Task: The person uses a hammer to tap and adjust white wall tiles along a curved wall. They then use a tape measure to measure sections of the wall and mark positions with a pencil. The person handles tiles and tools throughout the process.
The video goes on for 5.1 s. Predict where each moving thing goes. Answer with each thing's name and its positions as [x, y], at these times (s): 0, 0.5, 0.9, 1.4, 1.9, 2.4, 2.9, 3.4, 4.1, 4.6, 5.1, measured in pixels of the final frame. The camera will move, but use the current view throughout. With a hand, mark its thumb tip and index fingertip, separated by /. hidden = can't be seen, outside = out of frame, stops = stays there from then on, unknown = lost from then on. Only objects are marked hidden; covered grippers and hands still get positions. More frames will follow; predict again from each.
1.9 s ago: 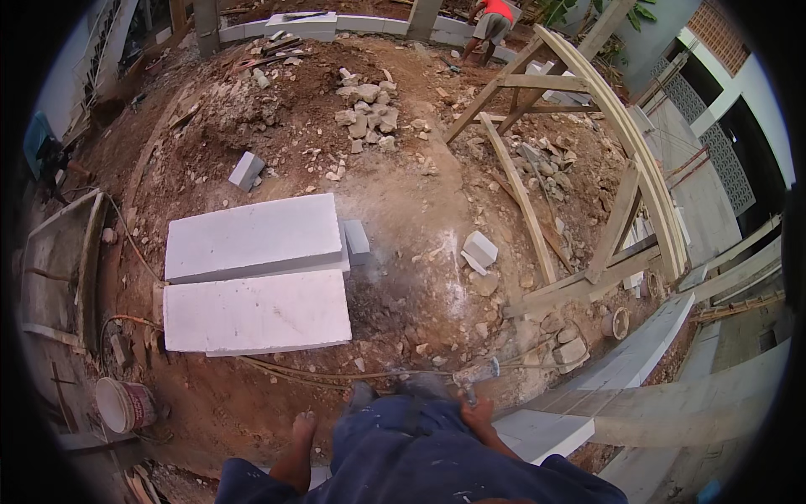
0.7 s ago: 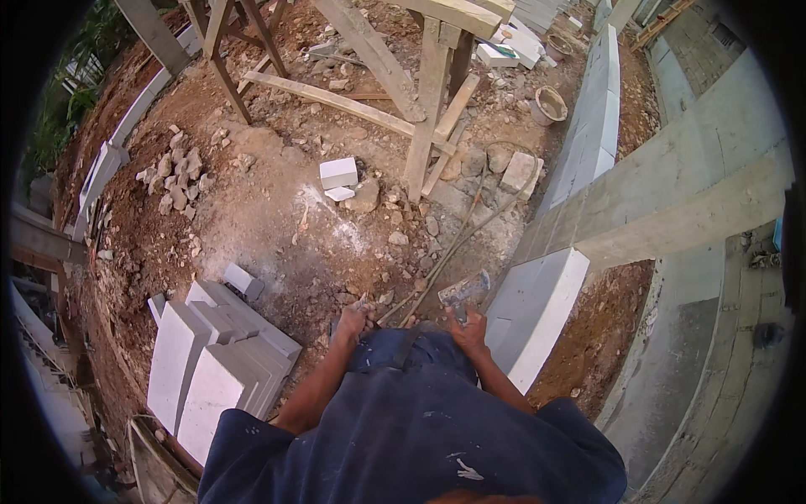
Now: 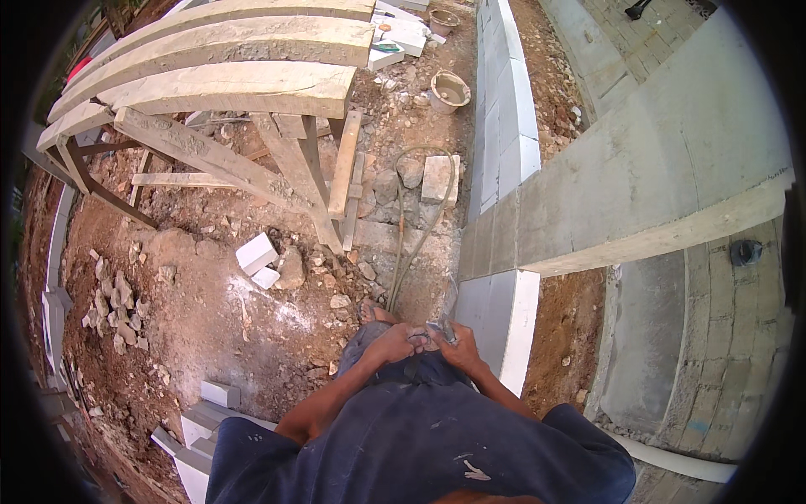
metal-handled hatchet: [447, 326] [453, 257] [451, 163] [478, 128] [521, 136] [482, 96] [490, 88] hidden hidden hidden hidden
left hand: [424, 339]/[421, 343] [426, 276]/[429, 286] [382, 211]/[381, 202] [471, 137]/[470, 138] [487, 130]/[483, 132] [409, 61]/[403, 66] [425, 71]/[422, 73] [445, 47]/[445, 52] [437, 48]/[435, 53] [443, 52]/[443, 55] [444, 47]/[445, 50]
right hand: [431, 330]/[435, 326] [440, 266]/[445, 268] [438, 164]/[441, 169] [472, 128]/[475, 137] [520, 134]/[514, 146] [475, 94]/[482, 104] [484, 84]/[488, 94] unknown

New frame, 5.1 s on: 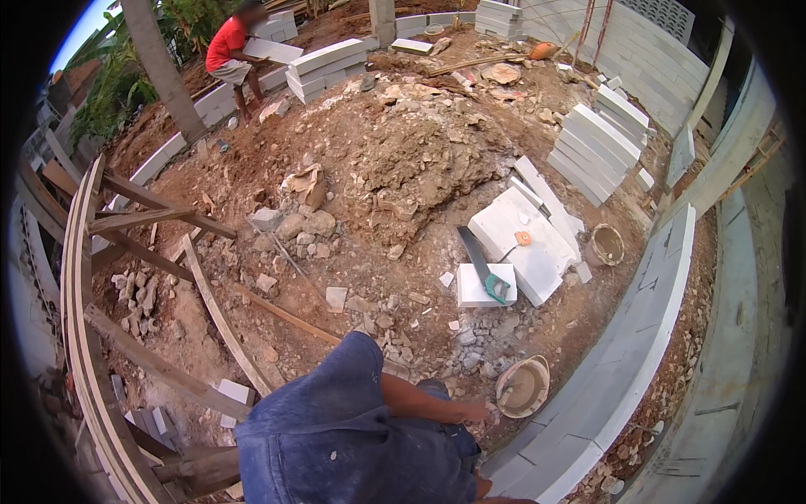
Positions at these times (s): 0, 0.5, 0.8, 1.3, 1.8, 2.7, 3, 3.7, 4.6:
metal-handled hatchet: hidden hidden hidden [453, 485] [433, 503] hidden hidden hidden [475, 466]
left hand: [495, 422]/[492, 425] [488, 437]/[488, 435] [480, 437]/[482, 435] [486, 432]/[480, 430] [487, 453]/[482, 449] [530, 341]/[528, 348] [512, 358]/[504, 366] [501, 402]/[491, 412] [487, 413]/[478, 417]

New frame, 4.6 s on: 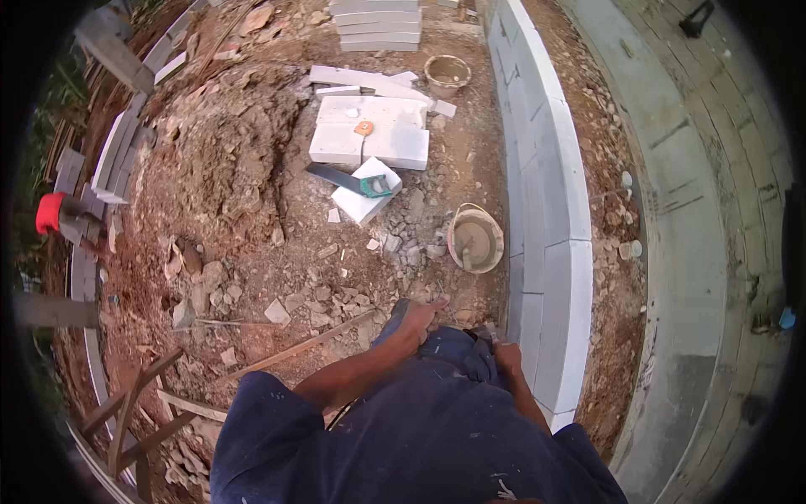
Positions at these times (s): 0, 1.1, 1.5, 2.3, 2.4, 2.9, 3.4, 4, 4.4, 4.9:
metal-handled hatchet: [491, 338] [462, 485] [561, 463] [594, 424] [589, 434] [573, 445] [572, 448] [579, 435] [579, 437] [585, 427]
left hand: [446, 298]/[443, 307] [506, 335]/[500, 332] [528, 376]/[521, 381] [549, 453]/[544, 453] stops
right hand: [491, 336]/[496, 353] [459, 477]/[441, 485] [553, 464]/[553, 461] [594, 429]/[595, 421] [591, 444]/[590, 444] [578, 454]/[580, 457] [579, 457]/[581, 458] [582, 445]/[582, 447] [582, 446]/[583, 447] [585, 439]/[585, 440]

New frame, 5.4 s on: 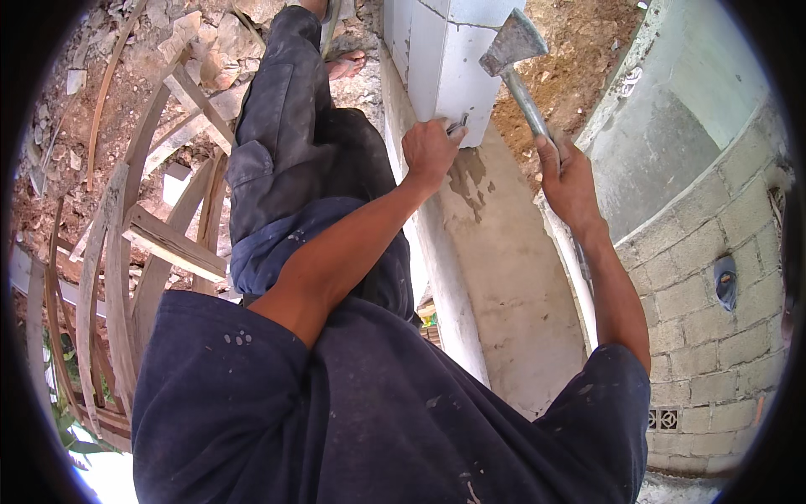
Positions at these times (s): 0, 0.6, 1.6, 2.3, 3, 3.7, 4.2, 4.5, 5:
metal-handled hatchet: [533, 116] [516, 128] [519, 135] [598, 95] [514, 139] [609, 103] [506, 149] [622, 87] [587, 102]
left hand: [464, 131]/[451, 128] [465, 132]/[444, 132] [465, 135]/[446, 135] [468, 138]/[457, 139] [471, 139]/[449, 144] [469, 140]/[415, 115] stops
right hand: [540, 143]/[540, 149] [524, 145]/[532, 153] [527, 150]/[539, 168] [586, 120]/[575, 134] [524, 157]/[537, 168] [572, 136]/[566, 152] [523, 155]/[539, 168] [606, 120]/[592, 136] [570, 123]/[563, 142]

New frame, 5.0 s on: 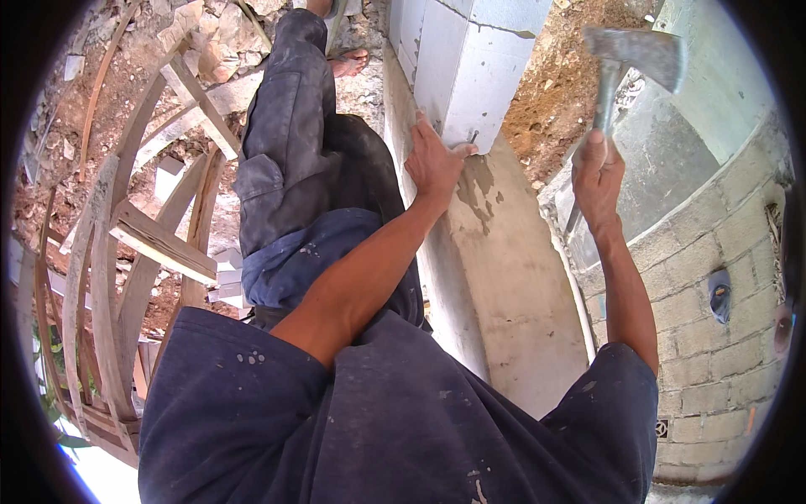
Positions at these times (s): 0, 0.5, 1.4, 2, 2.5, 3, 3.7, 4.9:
metal-handled hatchet: [603, 116] [520, 158] [521, 159] [580, 113] [582, 125] [520, 154] [676, 52] [499, 129]
left hand: [472, 147]/[419, 113] [473, 149]/[418, 113] [470, 153]/[418, 114] [470, 150]/[417, 111] [473, 151]/[416, 113] [470, 150]/[416, 112] [407, 86]/[358, 68] [248, 140]/[242, 151]
right hand: [586, 137]/[576, 155] [532, 178]/[547, 185] [526, 176]/[542, 188] [569, 143]/[568, 158] [569, 142]/[565, 157] [532, 175]/[550, 182] [650, 22]/[641, 25] [512, 146]/[539, 163]

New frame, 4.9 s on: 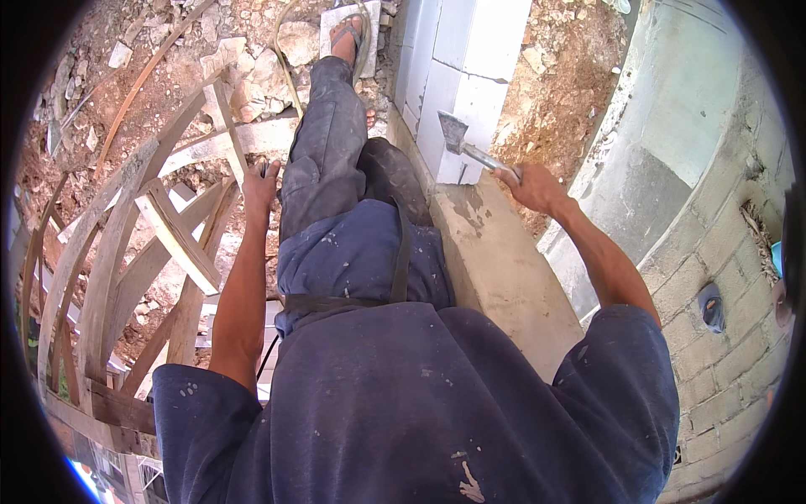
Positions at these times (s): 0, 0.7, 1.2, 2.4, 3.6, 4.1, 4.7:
metal-handled hatchet: [485, 159] [522, 135] [527, 132] outside [405, 174] [414, 187] [378, 196]
steel nail: hidden [257, 168] [265, 161] [216, 121] hidden hidden [493, 84]
left hand: [276, 161]/[267, 172] [271, 158]/[264, 171] [279, 151]/[271, 167] [232, 116]/[232, 123] [447, 165]/[466, 154] [449, 165]/[478, 151] [490, 100]/[480, 92]
right hand: [495, 169]/[519, 186] [533, 153]/[536, 181] [538, 146]/[539, 172] outside [394, 172]/[375, 163] [405, 180]/[382, 171] [370, 178]/[347, 183]

